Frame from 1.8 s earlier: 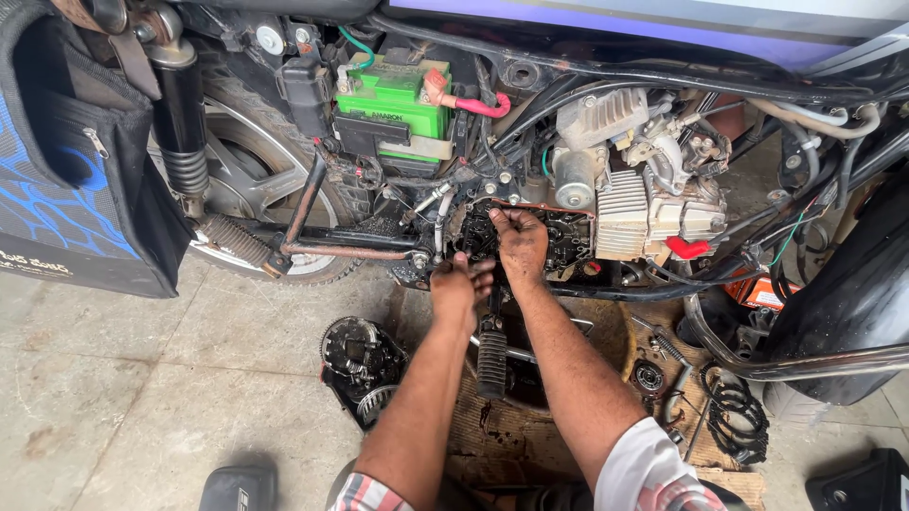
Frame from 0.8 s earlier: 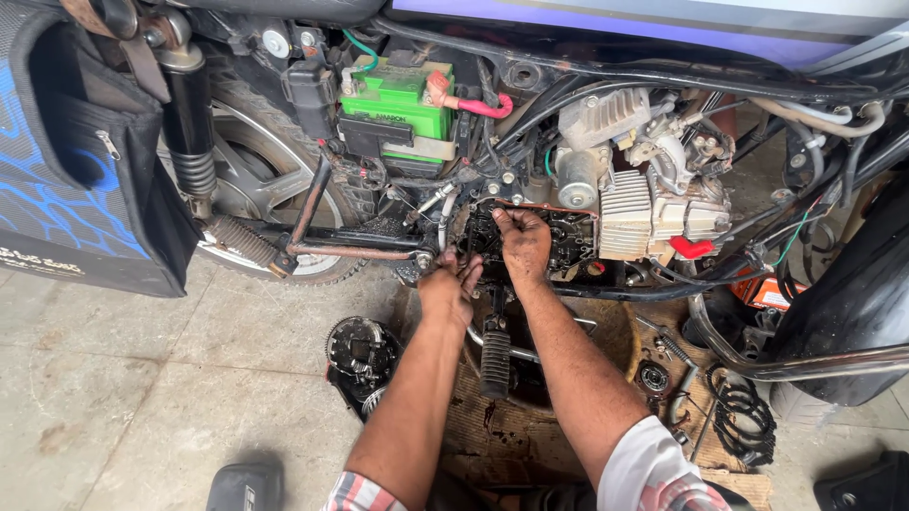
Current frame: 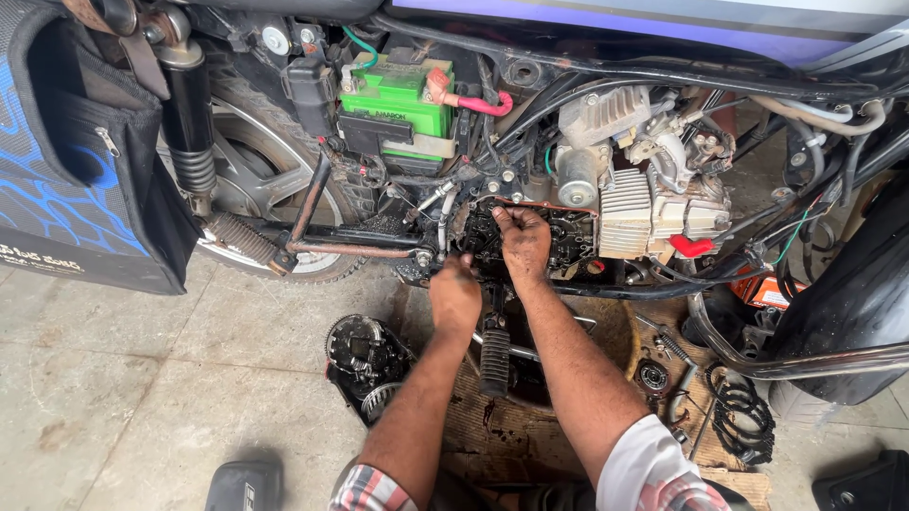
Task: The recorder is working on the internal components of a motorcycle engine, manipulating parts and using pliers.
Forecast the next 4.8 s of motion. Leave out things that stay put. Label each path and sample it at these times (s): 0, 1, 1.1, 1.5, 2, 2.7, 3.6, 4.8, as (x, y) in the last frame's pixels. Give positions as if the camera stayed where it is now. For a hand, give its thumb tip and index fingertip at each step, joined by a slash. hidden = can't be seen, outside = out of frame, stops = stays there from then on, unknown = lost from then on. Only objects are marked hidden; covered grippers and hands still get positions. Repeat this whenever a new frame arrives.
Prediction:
small dark metal gear: hidden hidden hidden hidden hidden (483, 230) (490, 245) (347, 370)
left hand: (467, 262)/(468, 267) (451, 255)/(457, 247) (449, 259)/(457, 253) (470, 265)/(466, 263) (466, 262)/(480, 258) (466, 234)/(477, 237) (438, 272)/(451, 276) (365, 364)/(355, 361)
right hand: (496, 211)/(499, 218) (494, 211)/(497, 218) (495, 211)/(498, 218) (495, 211)/(498, 217) (494, 210)/(498, 219) (489, 221)/(495, 224) (498, 253)/(500, 254) (446, 388)/(450, 385)

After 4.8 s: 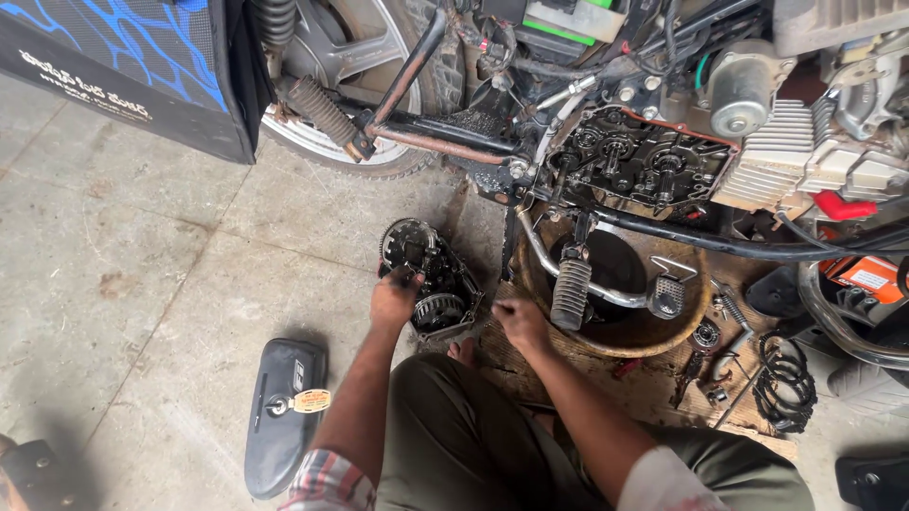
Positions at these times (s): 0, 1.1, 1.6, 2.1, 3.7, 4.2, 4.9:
left hand: (422, 274)/(411, 269) (509, 319)/(508, 318) (503, 299)/(505, 295) (599, 288)/(595, 273) (591, 297)/(600, 290) (590, 280)/(588, 262) (572, 260)/(571, 249)
right hand: (494, 311)/(497, 308) (547, 351)/(545, 347) (640, 257)/(637, 255) (718, 326)/(720, 323) (567, 427)/(606, 370) unknown

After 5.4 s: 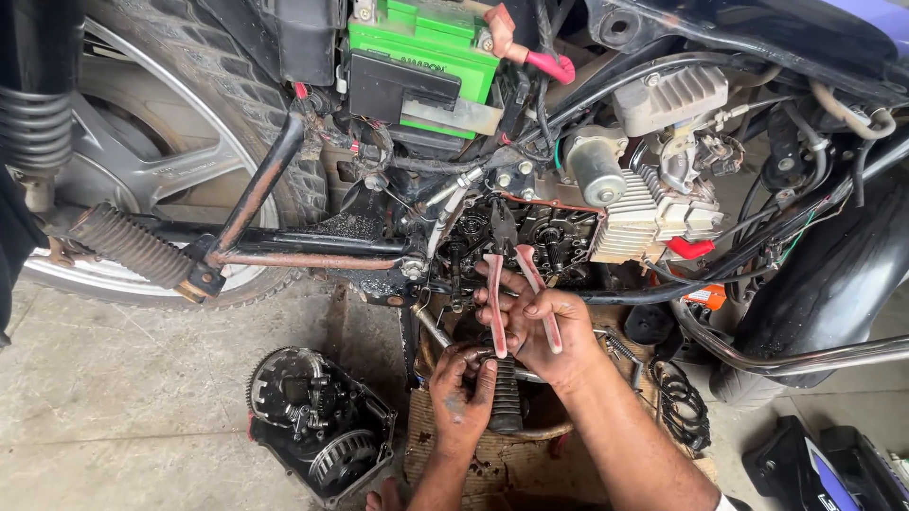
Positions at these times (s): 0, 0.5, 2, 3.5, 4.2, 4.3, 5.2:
pliers with red handles: (510, 265) (509, 286) (503, 488) (517, 263) (461, 414) (445, 428) (485, 482)
left hand: (491, 361)/(485, 351) (485, 363)/(481, 354) (368, 394)/(344, 396) (403, 354)/(383, 361) (390, 344)/(403, 356) (386, 350)/(396, 359) (367, 398)/(351, 396)
right hand: (541, 310)/(484, 266) (532, 345)/(480, 291) outside/(488, 494) (550, 310)/(488, 265) (511, 479)/(444, 421) (490, 493)/(429, 440) outside/(475, 498)

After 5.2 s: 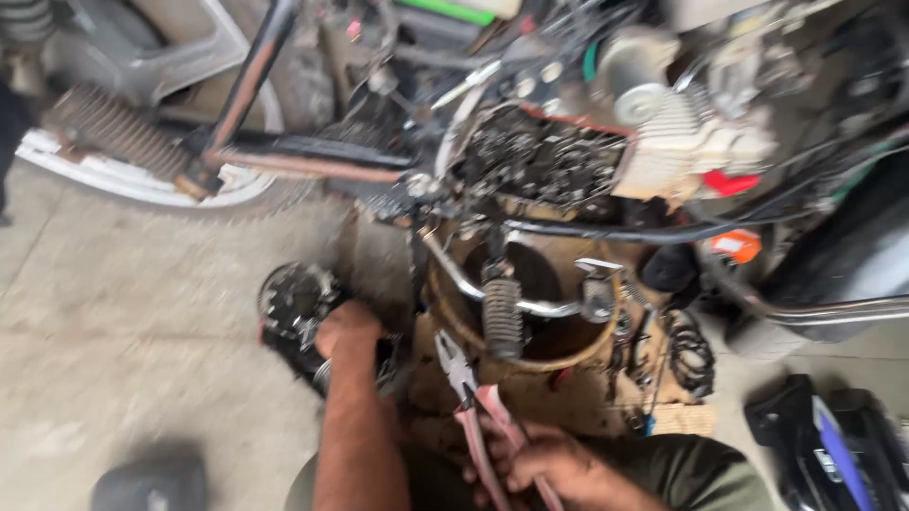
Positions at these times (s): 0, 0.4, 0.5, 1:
pliers with red handles: (479, 406) (558, 279) (556, 241) (511, 183)
left hand: (373, 321)/(358, 319) (388, 333)/(359, 322) (393, 325)/(359, 317) (411, 290)/(370, 294)
right hand: (525, 480)/(468, 419) (604, 376)/(517, 292) (595, 318)/(520, 251) (539, 233)/(484, 190)

